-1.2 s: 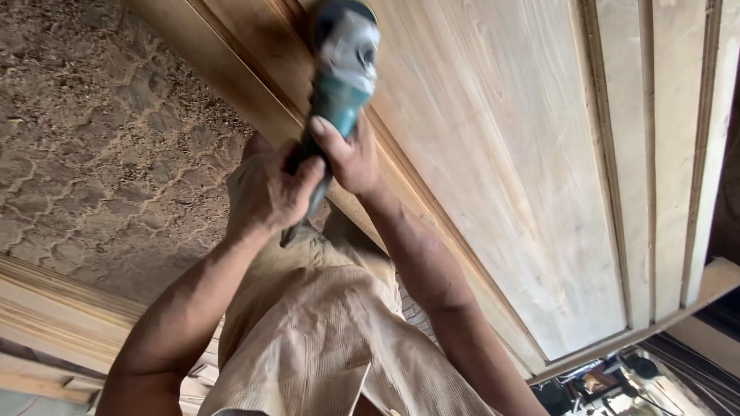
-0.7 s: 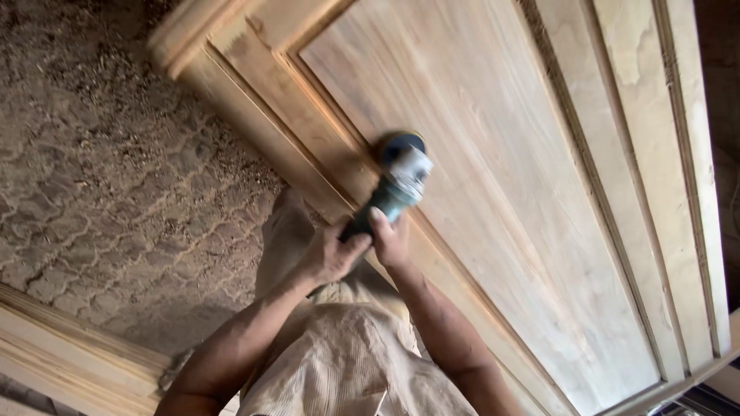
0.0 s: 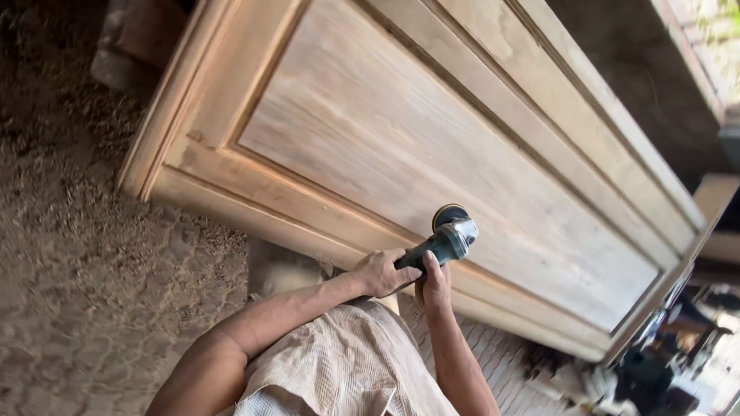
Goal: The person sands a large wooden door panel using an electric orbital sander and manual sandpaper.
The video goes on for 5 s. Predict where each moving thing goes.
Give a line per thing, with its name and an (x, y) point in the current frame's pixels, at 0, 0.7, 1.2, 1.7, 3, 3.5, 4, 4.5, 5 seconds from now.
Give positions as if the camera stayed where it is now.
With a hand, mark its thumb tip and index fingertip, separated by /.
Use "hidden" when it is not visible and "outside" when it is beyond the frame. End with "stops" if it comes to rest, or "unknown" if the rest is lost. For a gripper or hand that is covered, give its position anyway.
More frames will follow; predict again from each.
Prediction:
teal and silver electric disc sander: (441, 244) (438, 148) (492, 125) (605, 212) (560, 248) (608, 281) (496, 222) (549, 256) (408, 141)
left hand: (417, 268)/(406, 258) (427, 187)/(412, 186) (481, 150)/(464, 152) (596, 227)/(580, 229) (568, 277)/(547, 267) (606, 298)/(587, 284) (503, 259)/(479, 249) (543, 276)/(521, 263) (401, 176)/(394, 166)
right hand: (428, 251)/(421, 243) (429, 163)/(421, 159) (494, 134)/(471, 137) (603, 215)/(580, 207) (559, 259)/(542, 251) (606, 290)/(586, 280) (494, 239)/(485, 224) (540, 263)/(525, 253) (397, 158)/(387, 155)

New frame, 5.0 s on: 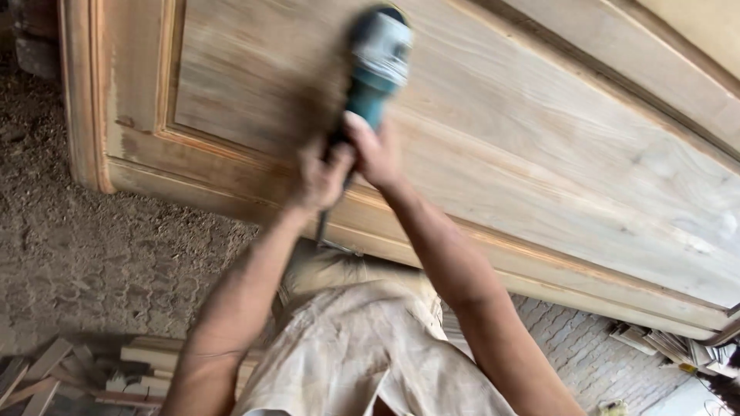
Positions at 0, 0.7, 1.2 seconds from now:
teal and silver electric disc sander: (368, 92) (387, 154) (355, 178)
left hand: (349, 147)/(354, 129) (343, 190)/(339, 188) (350, 226)/(351, 207)
right hand: (355, 118)/(351, 112) (356, 174)/(361, 161) (343, 205)/(351, 178)

